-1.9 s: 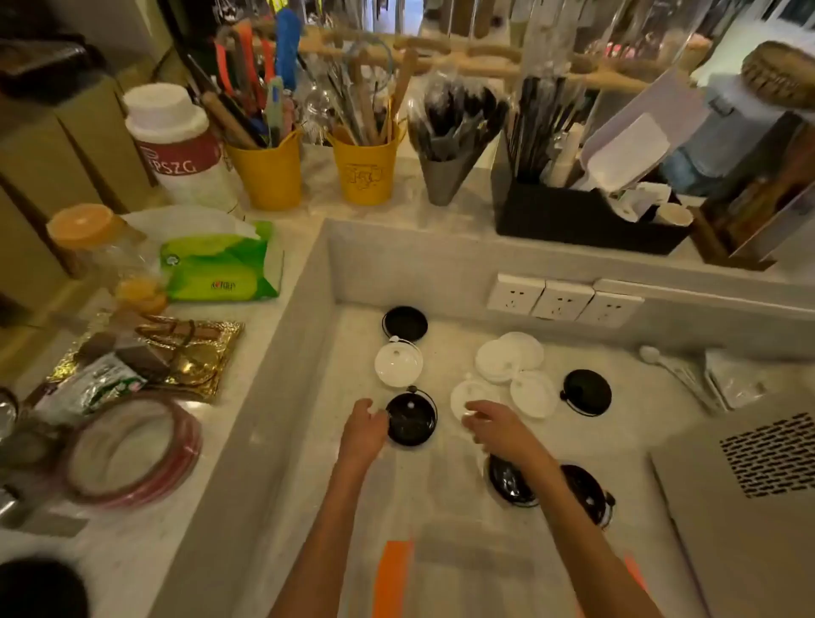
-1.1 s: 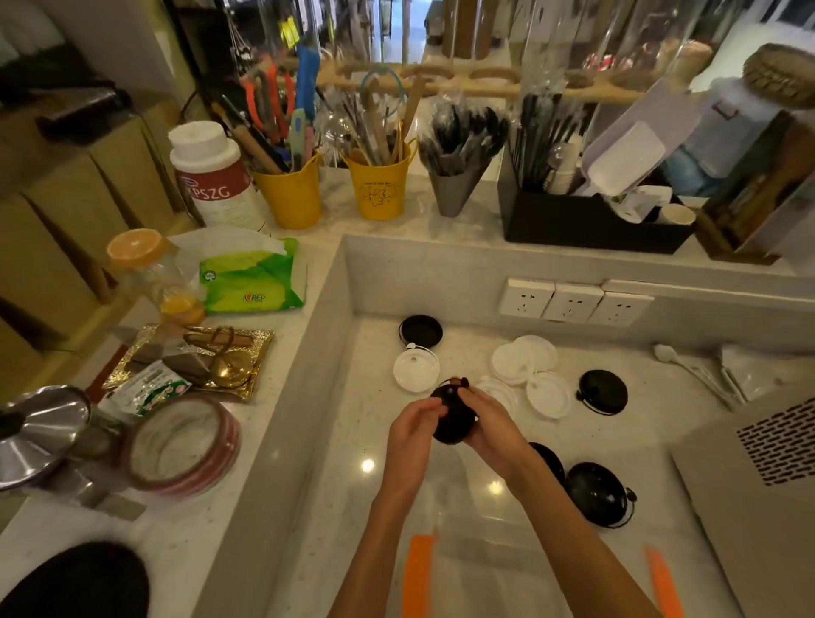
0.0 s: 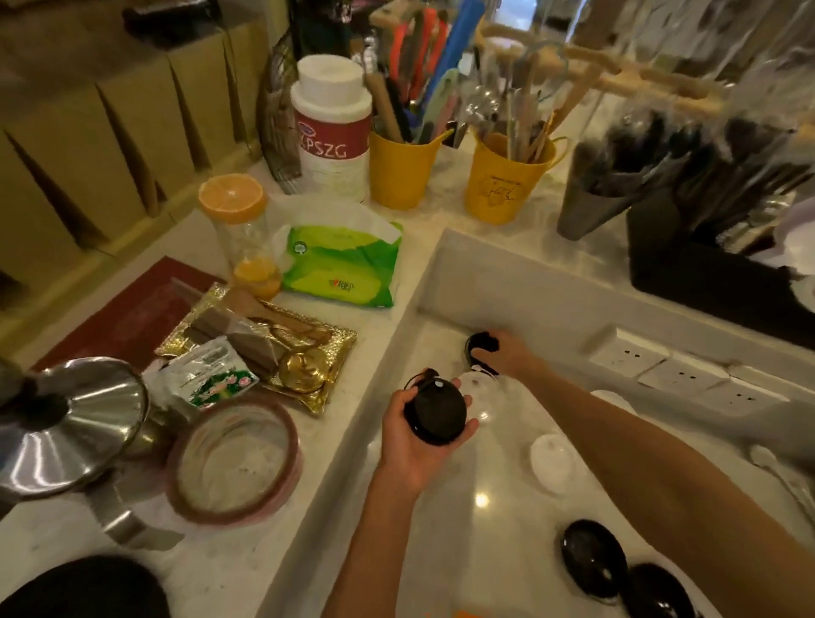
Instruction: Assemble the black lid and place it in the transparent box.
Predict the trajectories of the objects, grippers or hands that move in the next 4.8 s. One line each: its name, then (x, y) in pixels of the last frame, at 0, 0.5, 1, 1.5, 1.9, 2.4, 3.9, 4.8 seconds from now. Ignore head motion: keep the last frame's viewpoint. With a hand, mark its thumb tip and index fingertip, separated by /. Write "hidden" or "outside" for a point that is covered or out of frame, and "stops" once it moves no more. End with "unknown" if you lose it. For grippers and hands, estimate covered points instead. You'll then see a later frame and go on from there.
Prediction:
black cup lid: (436, 410) (432, 429) (506, 509) hidden hidden hidden hidden hidden
black cup lid: (481, 352) (515, 360) (530, 478) (574, 510) (590, 552) (541, 538) hidden hidden
black cup lid: (593, 558) (593, 558) (593, 558) (593, 558) (593, 558) (585, 541) (608, 581) (582, 574)
left hand: (429, 386)/(445, 377) (432, 407)/(445, 397) (512, 445)/(542, 448) (569, 504)/(596, 495) (610, 513)/(610, 496) (563, 518)/(572, 502) (627, 562)/(617, 530) (606, 553)/(601, 531)
right hand: (474, 351)/(485, 343) (541, 349)/(531, 357) (553, 428)/(529, 438) (568, 536)/(594, 465) (592, 604)/(600, 499) (576, 584)/(587, 515) (603, 608)/(625, 530) (639, 533)/(651, 506)

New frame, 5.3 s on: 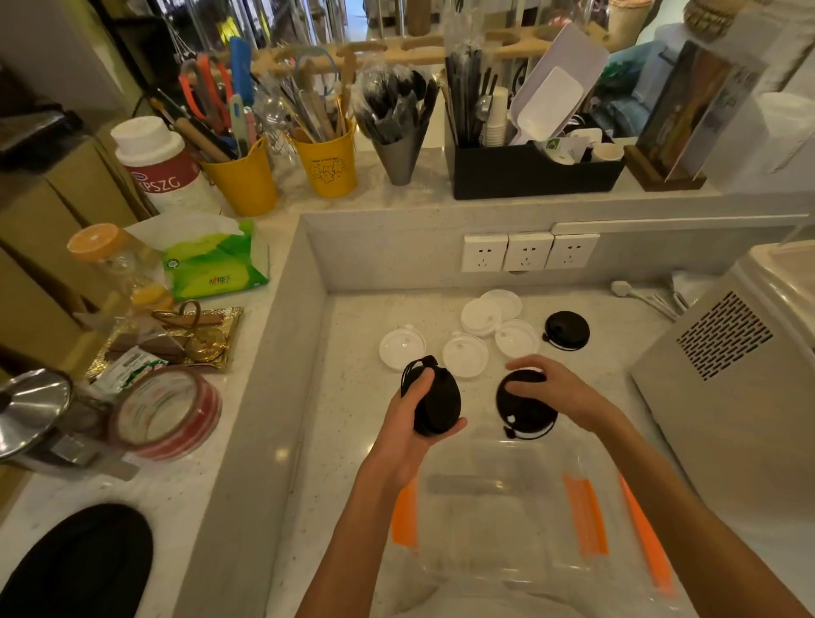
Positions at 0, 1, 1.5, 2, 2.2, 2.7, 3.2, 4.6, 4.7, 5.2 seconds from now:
black cup lid: (526, 403) (452, 385) (437, 393) (418, 400) (418, 407) (431, 397) (431, 379) hidden hidden hidden
black cup lid: (567, 330) (567, 330) (567, 330) (567, 330) (567, 330) (567, 330) (566, 326) (497, 382) (486, 387) (477, 410)
left hand: (438, 375)/(441, 369) (438, 361)/(454, 356) (412, 358)/(448, 362) (401, 346)/(446, 367) (403, 349)/(452, 373) (411, 351)/(459, 366) (417, 346)/(450, 359) (489, 351)/(499, 347) (494, 361)/(503, 349) (478, 386)/(491, 378)
right hand: (507, 388)/(504, 367) (454, 375)/(456, 355) (435, 418)/(424, 353) (462, 428)/(398, 401) (459, 432)/(396, 414) (484, 426)/(407, 400) (542, 347)/(553, 308) (514, 344)/(497, 390) (508, 348)/(490, 392) (479, 387)/(498, 393)

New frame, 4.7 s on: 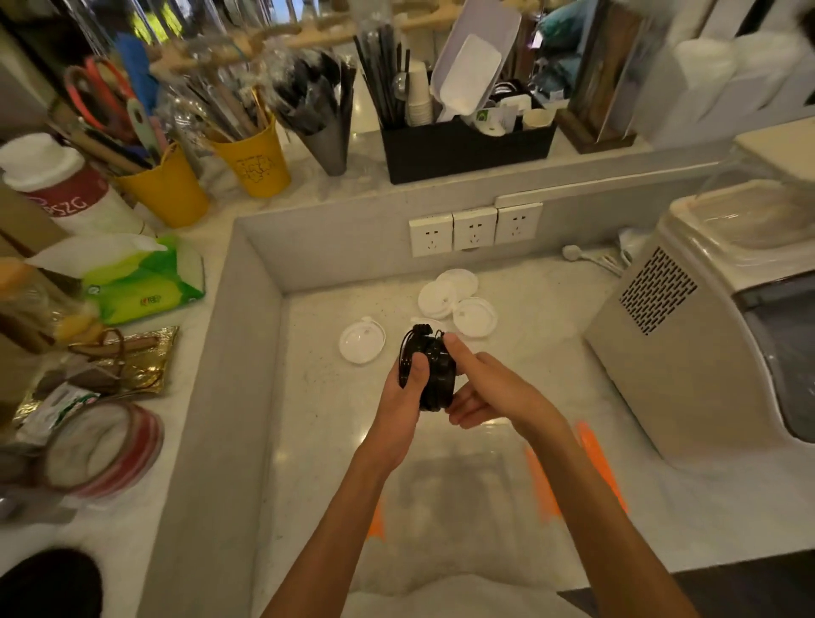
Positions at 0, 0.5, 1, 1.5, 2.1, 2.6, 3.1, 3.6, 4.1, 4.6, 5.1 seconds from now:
black cup lid: (437, 372) (427, 404) (401, 410) (397, 409) (431, 490) (426, 504) stops
left hand: (429, 349)/(443, 334) (417, 376)/(435, 364) (368, 374)/(401, 371) (379, 407)/(379, 389) (382, 428)/(392, 416) (384, 456)/(387, 427) (384, 455)/(387, 425) (385, 456)/(388, 425) (385, 453)/(388, 426) (387, 453)/(389, 425) (341, 366)/(345, 354)
right hand: (446, 333)/(440, 376) (416, 377)/(444, 377) (425, 394)/(426, 386) (422, 398)/(424, 390) (454, 476)/(454, 449) (432, 489)/(434, 464) (438, 491)/(442, 467) (437, 495)/(430, 461) (436, 495)/(430, 467) (437, 486)/(432, 463) (396, 347)/(399, 349)

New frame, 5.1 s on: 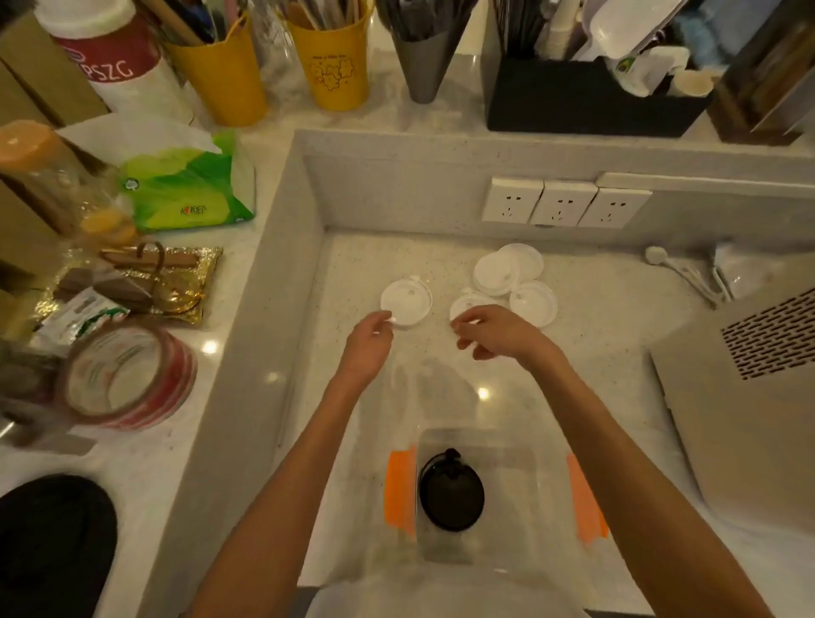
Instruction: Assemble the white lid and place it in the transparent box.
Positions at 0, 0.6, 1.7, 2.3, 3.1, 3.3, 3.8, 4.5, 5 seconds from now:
white cup lid: (406, 301) (402, 293) (397, 338) (381, 335) hidden hidden hidden hidden hidden
white cup lid: (471, 308) (471, 308) (467, 310) (449, 328) (422, 327) (429, 335) (424, 341) (443, 348) hidden
white cup lid: (534, 303) (534, 303) (534, 303) (534, 303) (534, 303) (534, 303) (519, 299) (501, 335) (430, 297)
white cup lid: (497, 273) (497, 273) (497, 273) (497, 273) (497, 273) (497, 273) (497, 273) (512, 321) (451, 339)
left hand: (386, 328)/(390, 314) (401, 339)/(404, 318) (412, 345)/(405, 321) (375, 314)/(376, 304) (393, 302)/(432, 299) (409, 302)/(450, 311) (419, 313)/(431, 313) (443, 316)/(452, 320) (434, 314)/(451, 312)
right hand: (455, 324)/(454, 325) (411, 305)/(424, 299) (446, 319)/(465, 293) (449, 316)/(453, 298) (421, 343)/(443, 285) (429, 355)/(438, 292) (506, 309)/(522, 279) (535, 308)/(511, 310) (478, 325)/(468, 330)

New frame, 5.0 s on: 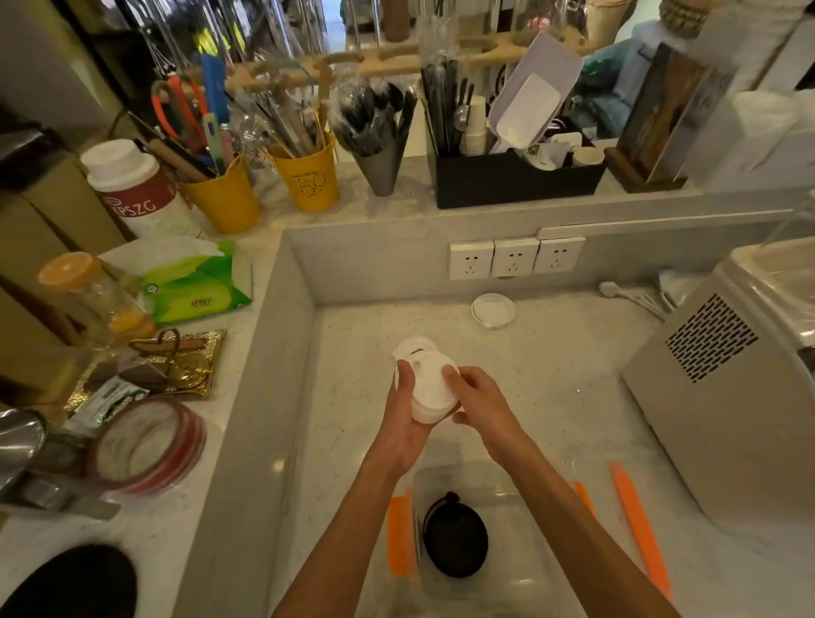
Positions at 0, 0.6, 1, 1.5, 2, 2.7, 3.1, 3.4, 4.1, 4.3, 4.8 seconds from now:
white cup lid: (415, 350) (415, 350) (415, 350) (401, 362) (414, 357) (416, 372) (413, 358) (403, 357) hidden hidden hidden
white cup lid: (430, 384) (417, 389) (383, 394) (365, 392) (344, 399) hidden hidden hidden hidden hidden hidden
white cup lid: (493, 310) (493, 310) (493, 310) (493, 310) (493, 310) (493, 310) (489, 306) (493, 315) (454, 396) (435, 399) (422, 418)
left hand: (407, 359)/(427, 359) (427, 377)/(423, 359) (381, 391)/(386, 360) (368, 381)/(364, 364) (340, 372)/(342, 371) (428, 354)/(427, 337) (420, 345)/(415, 334) (411, 343)/(407, 334) (420, 355)/(440, 357) (410, 365)/(438, 364) (422, 401)/(416, 374)
right hand: (448, 365)/(443, 372) (435, 381)/(439, 384) (392, 382)/(396, 375) (388, 361)/(391, 337) (399, 351)/(403, 331) (413, 356)/(419, 333) (463, 319)/(477, 295) (485, 330)/(483, 301) (467, 387)/(451, 364) (454, 391)/(441, 358) (422, 424)/(420, 384)

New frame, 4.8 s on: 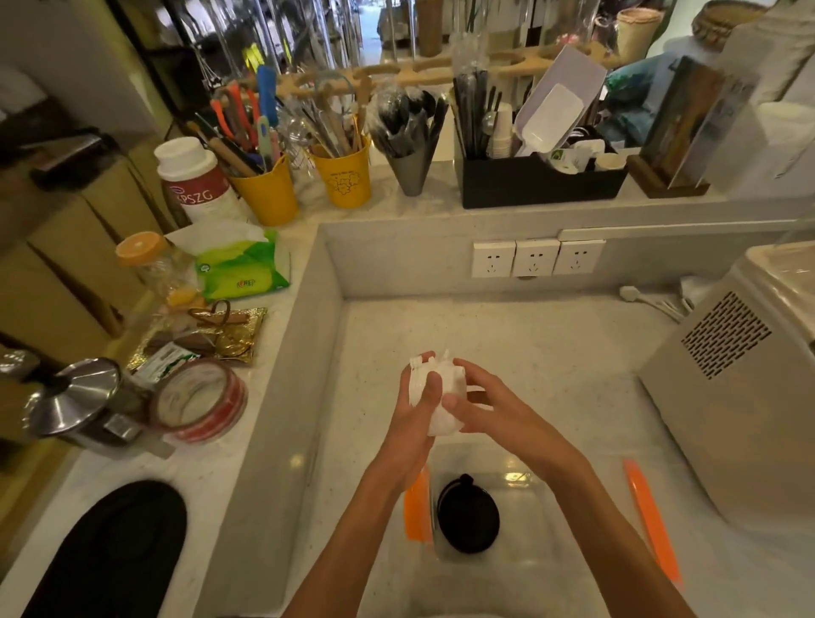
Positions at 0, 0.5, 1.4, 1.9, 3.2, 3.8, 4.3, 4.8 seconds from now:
black cup lid: (467, 515) (467, 515) (467, 515) (467, 515) (460, 492) (465, 500) (466, 500) (452, 504)
white cup lid: (442, 396) (447, 414) (455, 410) (507, 463) (517, 511) (515, 509) (519, 517) (536, 520)
left hand: (443, 372)/(438, 354) (404, 374)/(451, 379) (440, 374)/(460, 370) (500, 442)/(508, 429) (476, 496)/(471, 472) (477, 510)/(476, 475) (475, 509)/(481, 476) (543, 434)/(538, 442)
right hand: (443, 391)/(442, 358) (433, 440)/(446, 372) (434, 437)/(446, 365) (494, 497)/(496, 418) (518, 549)/(502, 476) (512, 524)/(504, 471) (504, 520)/(519, 482) (607, 438)/(600, 448)

